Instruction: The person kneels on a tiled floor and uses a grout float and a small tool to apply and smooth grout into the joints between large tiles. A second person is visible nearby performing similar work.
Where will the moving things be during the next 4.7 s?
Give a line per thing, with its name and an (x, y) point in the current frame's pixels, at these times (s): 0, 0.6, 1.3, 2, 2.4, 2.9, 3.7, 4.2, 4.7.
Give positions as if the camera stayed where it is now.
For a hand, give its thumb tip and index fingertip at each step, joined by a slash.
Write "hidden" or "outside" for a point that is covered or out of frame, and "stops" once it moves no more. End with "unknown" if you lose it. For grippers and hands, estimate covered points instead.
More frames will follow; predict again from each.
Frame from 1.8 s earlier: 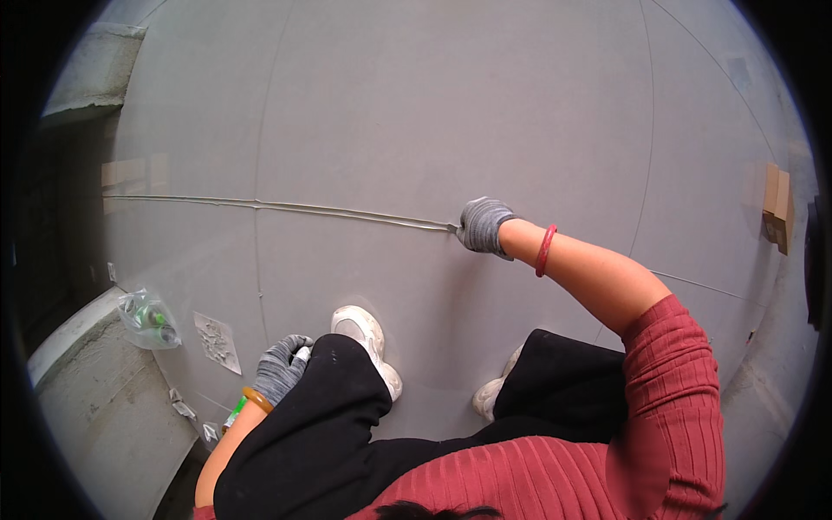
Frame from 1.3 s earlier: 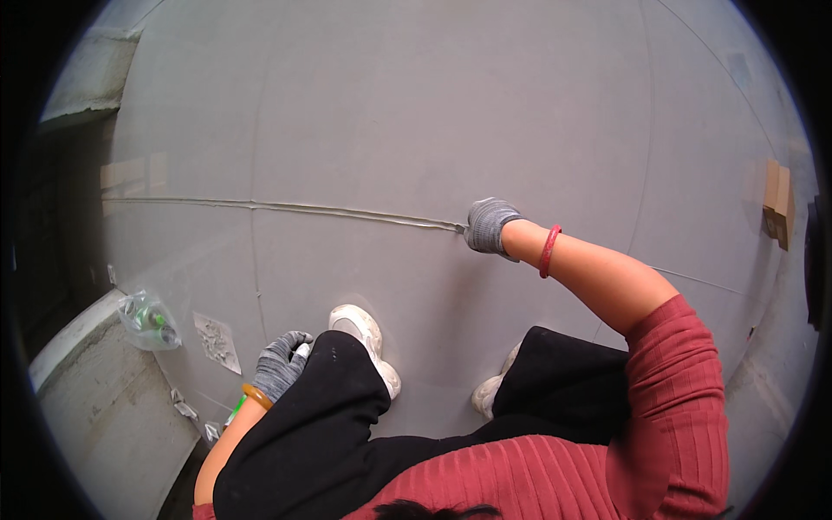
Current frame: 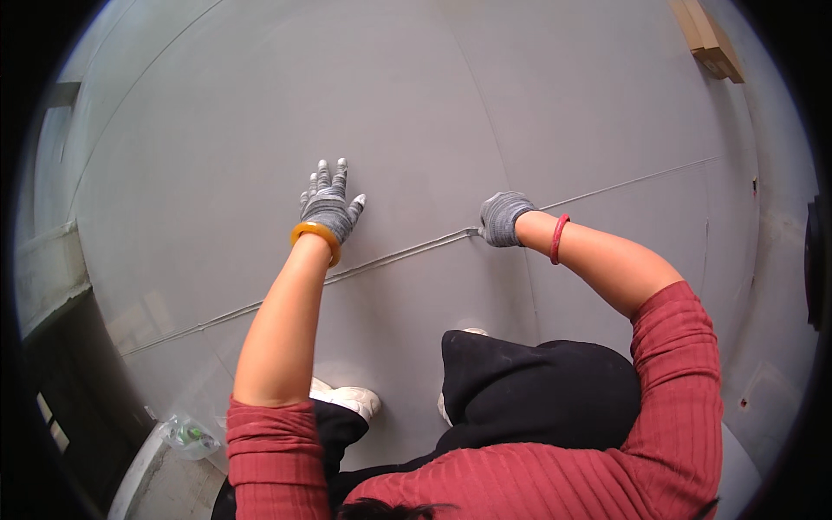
small metal grout smoothing tool: (478, 231) (494, 230) (481, 238) (499, 232) (507, 227) (514, 223) (517, 219) (532, 212) (578, 197)
right hand: (492, 228)/(500, 228) (502, 227)/(513, 227) (492, 235)/(501, 237) (510, 229)/(520, 229) (515, 224)/(532, 223) (522, 221)/(541, 217) (524, 215)/(545, 213) (538, 209)/(559, 208) (584, 194)/(600, 191)

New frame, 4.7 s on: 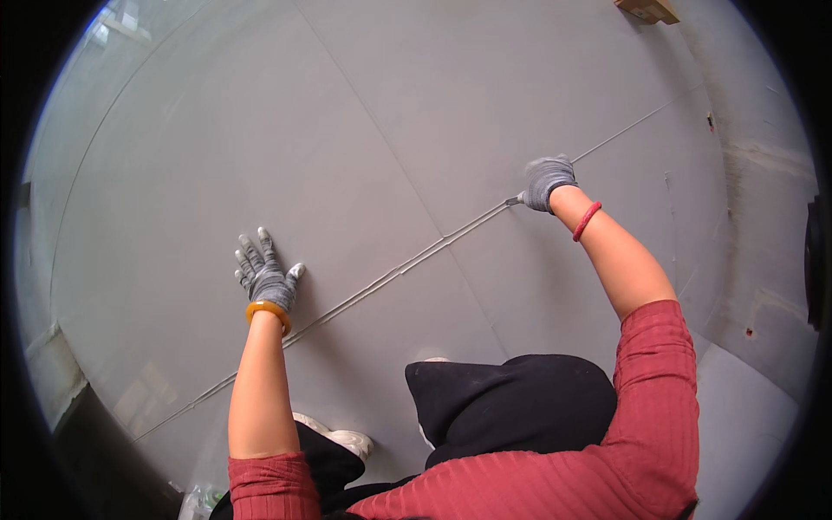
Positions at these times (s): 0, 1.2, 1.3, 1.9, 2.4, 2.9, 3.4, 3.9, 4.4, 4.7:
small metal grout smoothing tool: (519, 200) (600, 146) (575, 134) (500, 283) (604, 464) (580, 483) outside outside outside outside
white paper sheet with grout blobs: hidden hidden hidden hidden outside (333, 499) (328, 516) outside outside outside
right hand: (524, 197)/(541, 188) (599, 131)/(593, 145) (575, 125)/(569, 139) (465, 261)/(506, 271) (593, 472)/(614, 467) (575, 494)/(602, 474) outside outside outside outside

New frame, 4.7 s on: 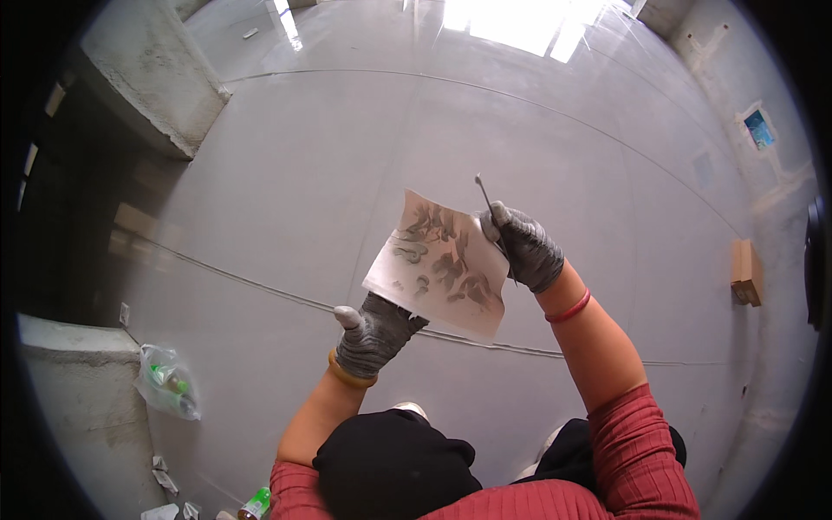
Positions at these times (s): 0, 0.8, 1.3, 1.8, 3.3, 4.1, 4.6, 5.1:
small metal grout smoothing tool: (495, 224) (489, 233) (470, 274) (459, 283) (569, 367) (574, 365) (569, 368) (558, 370)
white paper sheet with grout blobs: (438, 264) (430, 252) (441, 254) (432, 246) hidden (412, 265) (406, 263) (397, 265)
left hand: (339, 306)/(408, 254) (406, 246)/(439, 231) (408, 246)/(438, 238) (414, 232)/(437, 231) unknown
right hand: (494, 210)/(489, 240) (492, 230)/(496, 255) (470, 269)/(472, 298) (461, 297)/(464, 297) (571, 366)/(560, 367) (577, 363)/(569, 365) (572, 363)/(566, 366) (562, 363)/(554, 367)

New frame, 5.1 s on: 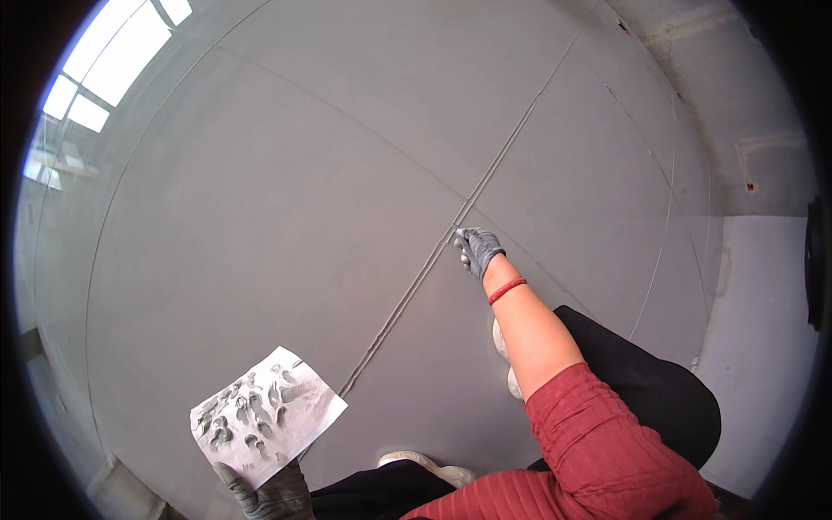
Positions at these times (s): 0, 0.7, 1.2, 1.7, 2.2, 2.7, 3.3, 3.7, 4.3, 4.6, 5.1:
small metal grout smoothing tool: (462, 237) (441, 268) (427, 291) (412, 317) (394, 343) (380, 379) (384, 395) (358, 424) (330, 438) (310, 438) (376, 433)
white paper sheet with grout blobs: (266, 415) (263, 411) (260, 411) (259, 409) (256, 408) (262, 407) (253, 417) (252, 419) (254, 433) (217, 465) (209, 492)
left hand: (220, 470)/(234, 418) (218, 470)/(222, 421) (219, 467)/(222, 423) (220, 464)/(220, 421) (217, 468)/(216, 425) (213, 470)/(216, 423) (214, 465)/(208, 420) (217, 455)/(226, 405) (230, 472)/(230, 425) (207, 500)/(194, 461) outside/(199, 501)
right hand: (457, 228)/(455, 239) (435, 258)/(435, 266) (422, 279)/(421, 288) (405, 305)/(404, 315) (387, 331)/(386, 339) (367, 362)/(366, 370) (359, 386)/(367, 397) (343, 418)/(354, 425) (302, 431)/(327, 437) (310, 446)/(325, 441) (355, 433)/(370, 425)

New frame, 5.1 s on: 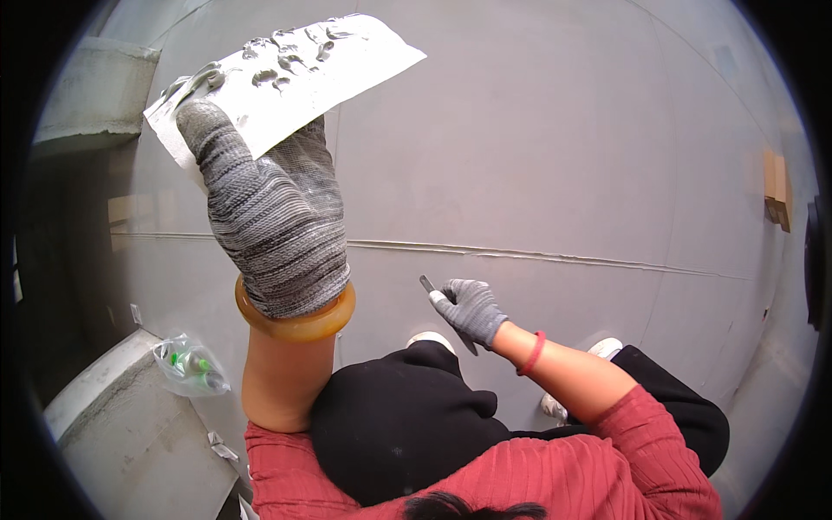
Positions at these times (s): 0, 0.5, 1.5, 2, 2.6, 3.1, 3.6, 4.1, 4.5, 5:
small metal grout smoothing tool: (447, 313) (405, 276) (417, 269) (458, 263) (647, 268) (599, 212) (440, 212) (564, 258) (519, 279) (491, 208)
white paper sheet with grout blobs: (279, 82) (247, 120) (260, 104) (286, 81) (335, 52) (385, 98) (422, 109) (395, 112) (257, 302) (275, 439)
left hand: (185, 116)/(224, 81) (166, 162)/(196, 127) (173, 141)/(205, 110) (183, 116)/(221, 83) (202, 104)/(260, 42) (298, 96)/(339, 64) (335, 120)/(411, 95) (426, 163)/(366, 129) (320, 329)/(265, 314) (300, 508)/(332, 395)
right hand: (432, 290)/(447, 301) (395, 260)/(406, 271) (406, 251)/(414, 266) (446, 249)/(455, 267) (646, 281)/(646, 276) (592, 185)/(597, 201) (425, 174)/(421, 205) (512, 225)/(537, 258) (454, 297)/(443, 275) (451, 209)/(467, 211)

